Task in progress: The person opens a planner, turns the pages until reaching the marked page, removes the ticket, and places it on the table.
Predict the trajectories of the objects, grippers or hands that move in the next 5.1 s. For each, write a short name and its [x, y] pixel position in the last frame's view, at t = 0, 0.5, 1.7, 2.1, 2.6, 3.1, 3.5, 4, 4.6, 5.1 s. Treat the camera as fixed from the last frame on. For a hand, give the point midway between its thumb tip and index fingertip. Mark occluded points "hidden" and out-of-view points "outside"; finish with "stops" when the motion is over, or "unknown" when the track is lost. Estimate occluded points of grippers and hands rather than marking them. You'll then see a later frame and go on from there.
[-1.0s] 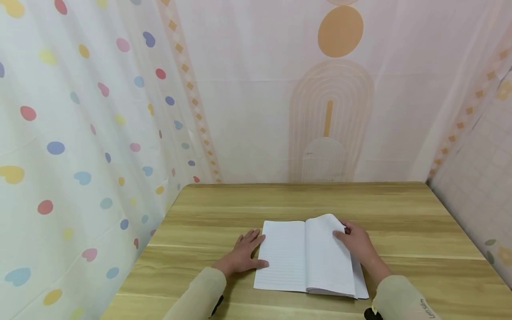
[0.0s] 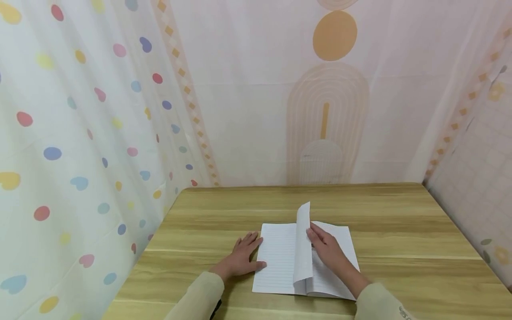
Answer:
left hand: [253, 249] [248, 239] unknown
right hand: [295, 225] [281, 267] [328, 236] [327, 236] [323, 237] [320, 227] [321, 217] [303, 223] [283, 270] [305, 248]

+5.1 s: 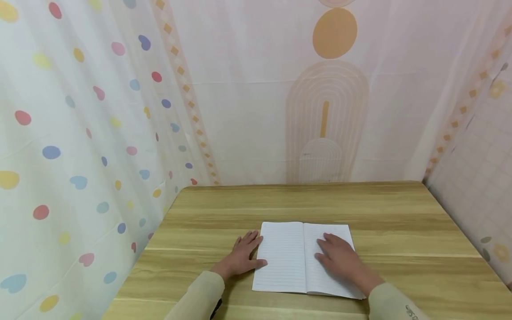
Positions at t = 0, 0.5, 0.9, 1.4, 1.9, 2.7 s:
right hand: [305, 246] [328, 235] [327, 235] [327, 235] [324, 237] [319, 217]

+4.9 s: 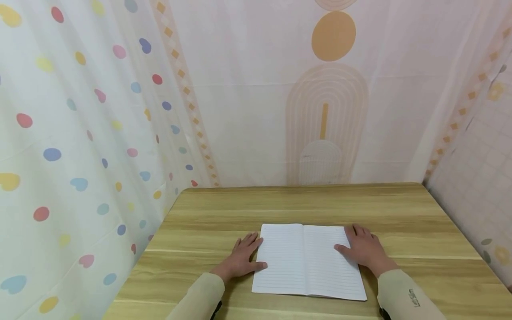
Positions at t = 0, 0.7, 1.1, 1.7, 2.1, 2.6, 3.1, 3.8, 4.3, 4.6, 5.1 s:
pink paper ticket: hidden hidden hidden [325, 264] [325, 264] [325, 264] [325, 264] [320, 262] [326, 260] [330, 261] [348, 256]
right hand: [328, 235] [324, 236] [320, 224] [303, 216] [285, 241] [274, 255] [267, 265] [310, 239] [316, 241] [316, 241] [335, 232]

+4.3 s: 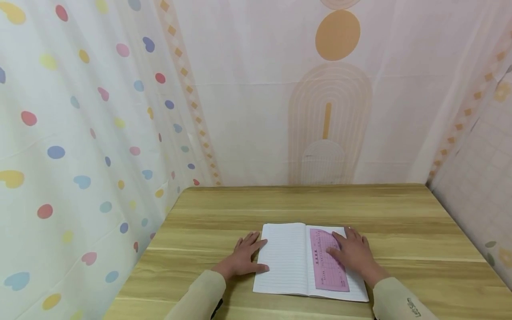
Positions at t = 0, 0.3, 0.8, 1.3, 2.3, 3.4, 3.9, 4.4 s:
pink paper ticket: [329, 260] [332, 262] [350, 257] [383, 256] [388, 253] stops
right hand: [317, 241] [318, 241] [337, 232] [371, 231] [331, 236] unknown

